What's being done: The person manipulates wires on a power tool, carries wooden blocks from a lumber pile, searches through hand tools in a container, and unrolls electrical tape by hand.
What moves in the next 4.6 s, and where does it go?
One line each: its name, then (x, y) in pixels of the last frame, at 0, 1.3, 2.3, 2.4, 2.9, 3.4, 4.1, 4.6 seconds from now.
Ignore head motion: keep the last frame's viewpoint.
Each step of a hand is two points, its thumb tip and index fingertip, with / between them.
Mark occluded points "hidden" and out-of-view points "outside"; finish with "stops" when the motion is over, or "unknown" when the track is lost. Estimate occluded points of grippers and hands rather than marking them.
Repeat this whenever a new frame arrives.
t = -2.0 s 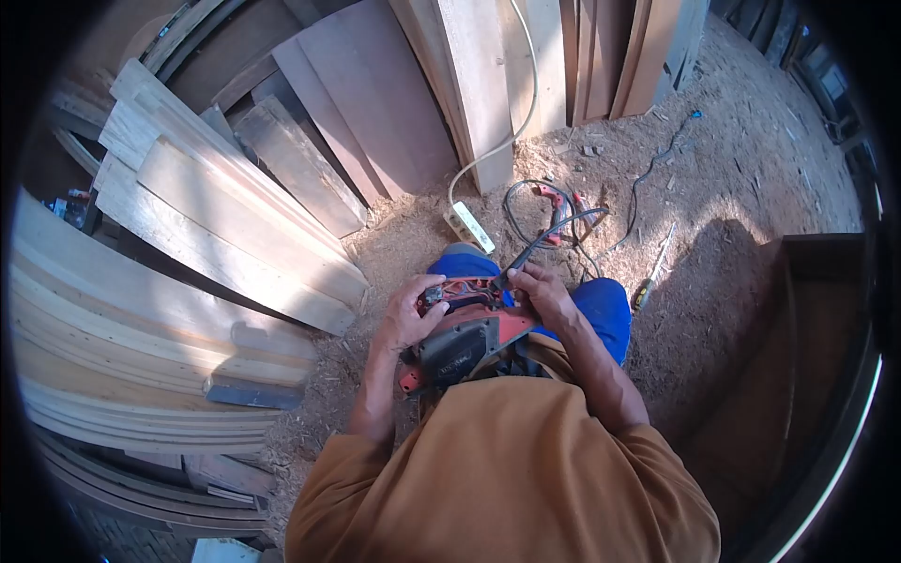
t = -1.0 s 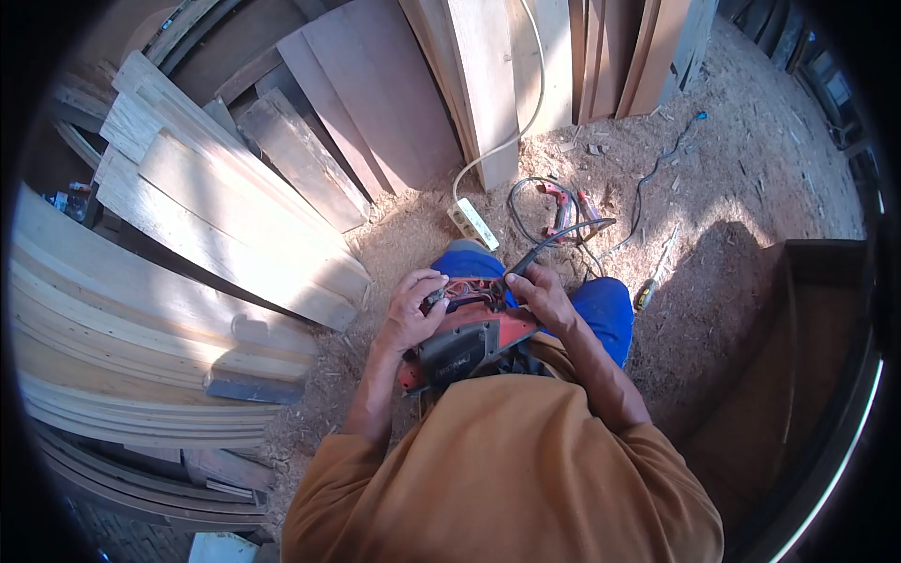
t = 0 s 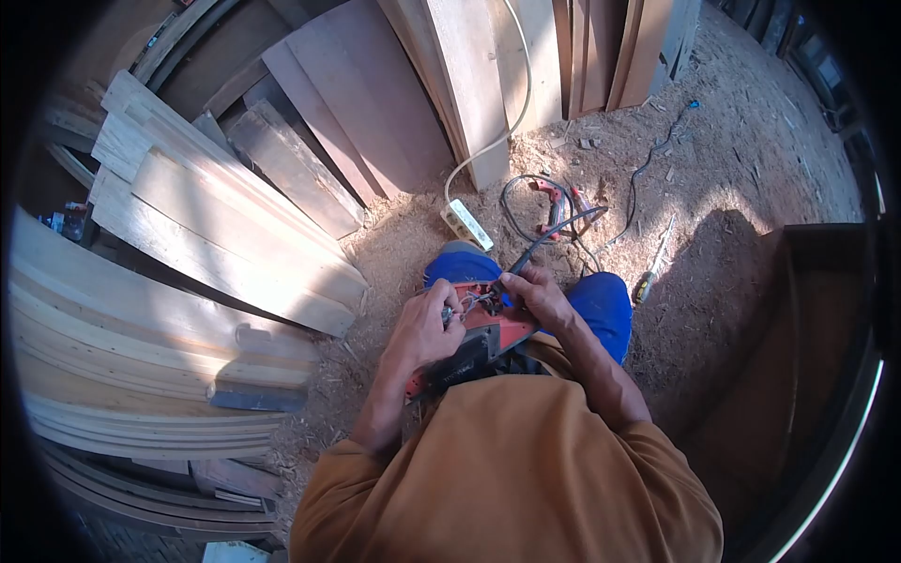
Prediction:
left hand: (457, 320)/(454, 301) (470, 301)/(468, 279) (469, 293)/(472, 289) (467, 293)/(469, 287) (465, 294)/(468, 286) (459, 297)/(466, 280) (448, 293)/(456, 276) (457, 281)/(461, 286)
right hand: (505, 276)/(501, 286) (511, 265)/(507, 271) (517, 259)/(513, 268) (518, 259)/(515, 269) (521, 258)/(516, 268) (522, 258)/(515, 266) (528, 255)/(524, 266) (538, 237)/(529, 244)

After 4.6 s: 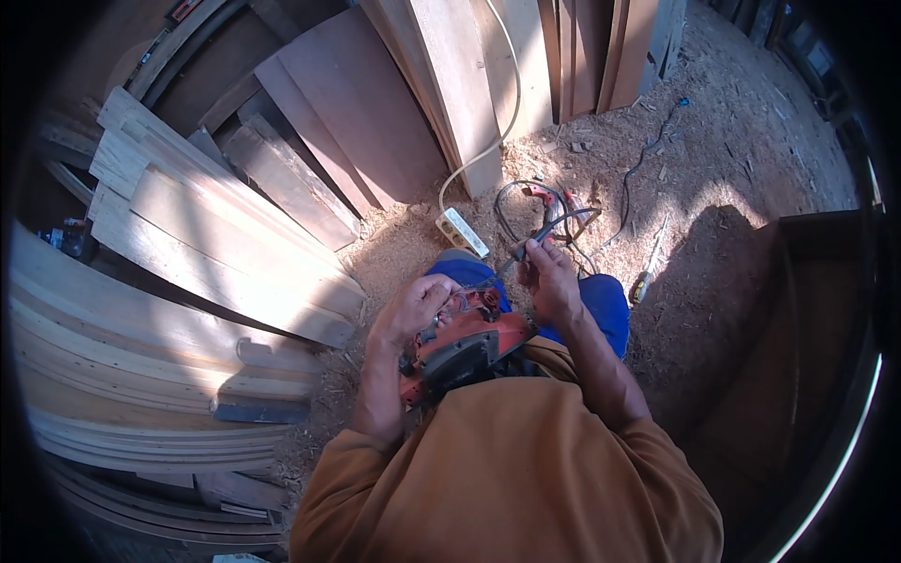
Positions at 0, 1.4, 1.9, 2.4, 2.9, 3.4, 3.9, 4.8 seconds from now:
left hand: (453, 290)/(458, 294) (428, 274)/(444, 274) (440, 274)/(449, 270) (452, 305)/(453, 282) (446, 306)/(451, 284) (480, 289)/(483, 280) (470, 298)/(468, 294) (485, 293)/(477, 294)

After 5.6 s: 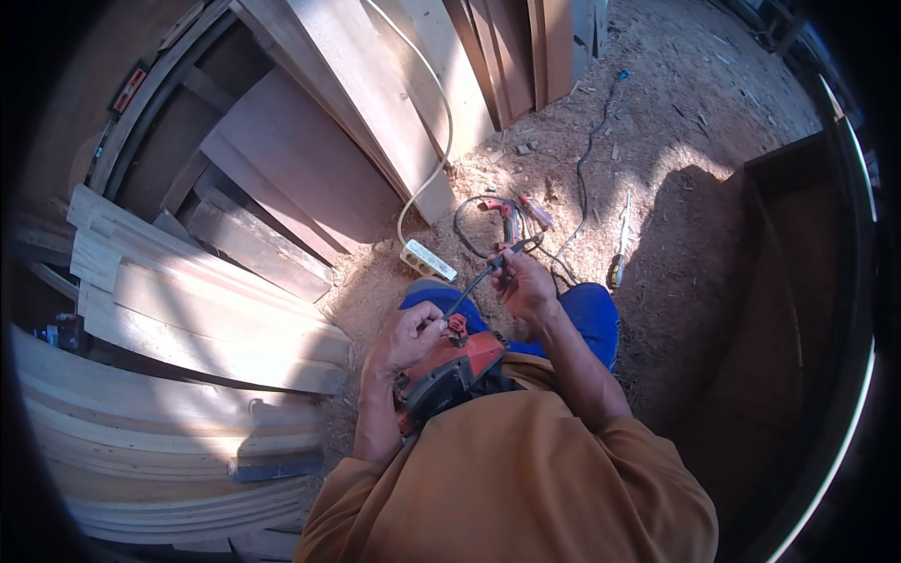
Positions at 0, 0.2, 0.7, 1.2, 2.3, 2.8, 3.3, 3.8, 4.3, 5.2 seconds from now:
black power cord with wire ends: (490, 267) (487, 270) (477, 275) (469, 278) (465, 288) (457, 294) (461, 287) (456, 292) (454, 299) (459, 291)
left hand: (440, 324)/(439, 328) (433, 325)/(436, 327) (415, 322)/(429, 313) (409, 322)/(422, 307) (403, 329)/(407, 318) (402, 325)/(404, 322) (437, 328)/(429, 299) (422, 310)/(422, 305) (408, 325)/(406, 313) (395, 298)/(408, 320)
right hand: (509, 251)/(504, 254) (513, 250)/(509, 252) (510, 254)/(506, 254) (512, 254)/(502, 253) (520, 248)/(506, 250) (484, 275)/(480, 279) (453, 293)/(451, 298) (483, 285)/(475, 271) (490, 292)/(486, 287) (488, 295)/(484, 291)

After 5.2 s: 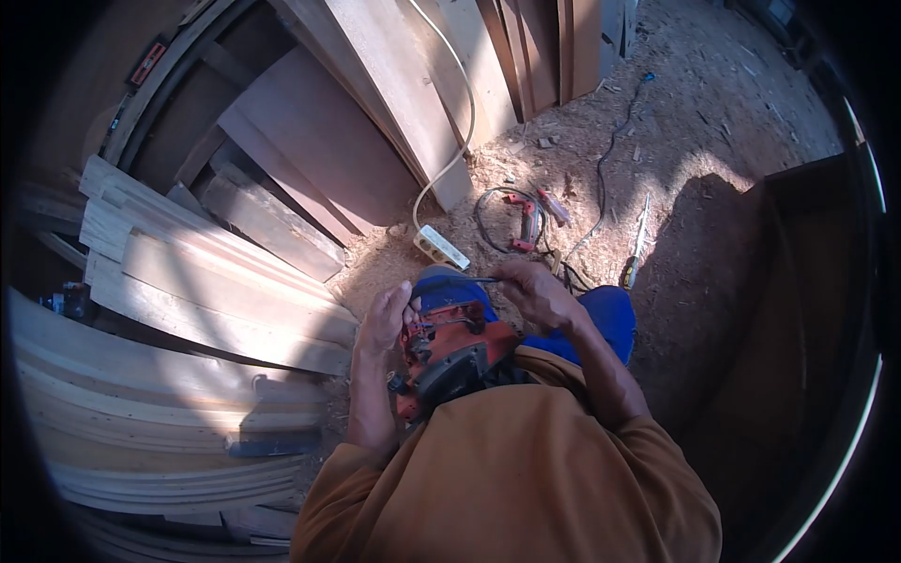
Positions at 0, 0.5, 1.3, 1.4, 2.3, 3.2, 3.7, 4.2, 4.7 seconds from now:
black power cord with wire ends: (472, 280) (460, 279) (466, 284) (466, 284) (471, 283) (486, 286) (497, 277) (491, 268) (491, 269)
left hand: (406, 282)/(418, 306) (418, 282)/(423, 284) (456, 290)/(464, 289) (457, 290)/(464, 289) (456, 290)/(462, 285) (457, 287)/(461, 284) (453, 278)/(460, 275) (446, 268)/(452, 266) (445, 271)/(453, 268)
right hand: (500, 286)/(496, 281) (486, 284)/(483, 282) (477, 287)/(473, 297) (478, 288)/(474, 298) (483, 291)/(478, 290) (518, 283)/(518, 264) (570, 254)/(570, 241) (560, 270)/(557, 260) (554, 266)/(548, 257)

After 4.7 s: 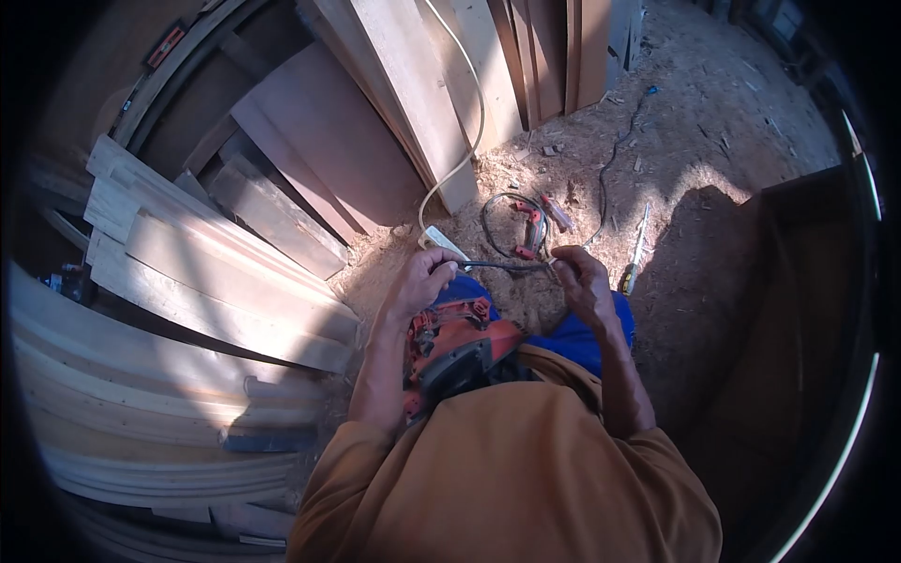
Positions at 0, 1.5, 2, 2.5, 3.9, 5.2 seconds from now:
black power cord with wire ends: (500, 265) (468, 261) (469, 256) (472, 257) (473, 258) (478, 292)
left hand: (455, 266)/(463, 264) (427, 259)/(442, 258) (426, 285)/(432, 277) (426, 279)/(430, 271) (423, 283)/(426, 271) (443, 291)/(444, 283)
right hand: (561, 264)/(555, 255) (500, 266)/(497, 259) (507, 259)/(504, 257) (518, 260)/(514, 258) (520, 265)/(519, 268) (481, 298)/(472, 293)

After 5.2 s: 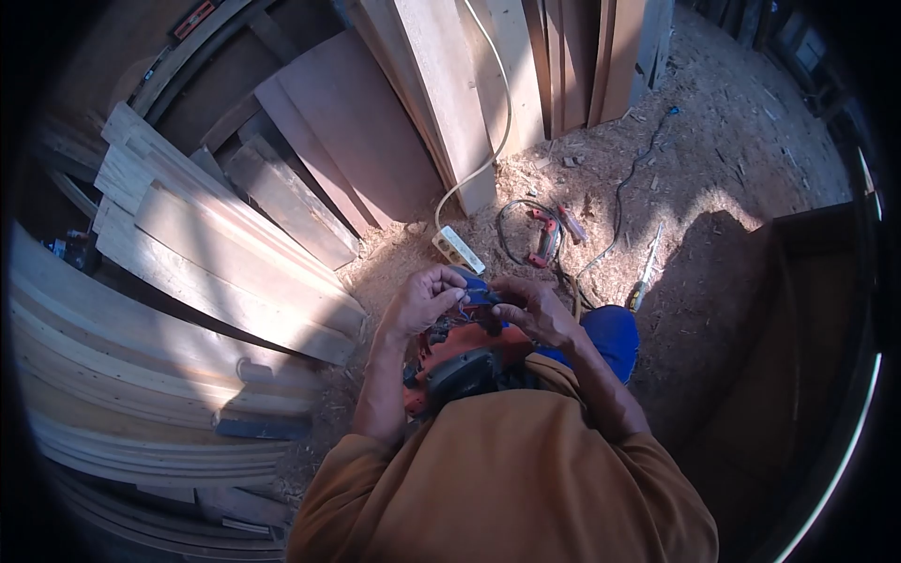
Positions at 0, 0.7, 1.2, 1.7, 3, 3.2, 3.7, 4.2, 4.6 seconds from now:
left hand: (460, 293)/(461, 285) (469, 296)/(472, 292) (469, 292)/(471, 293) (472, 290)/(474, 293) (469, 294)/(477, 293) (478, 297)/(483, 295) (475, 297)/(477, 308) (468, 287)/(480, 290) (466, 295)/(470, 285)
right hand: (498, 304)/(489, 297) (512, 306)/(501, 319) (513, 308)/(498, 306) (514, 312)/(500, 314) (502, 307)/(497, 315) (500, 309)/(495, 320) (498, 315)/(495, 329) (507, 305)/(502, 318) (508, 308)/(503, 321)

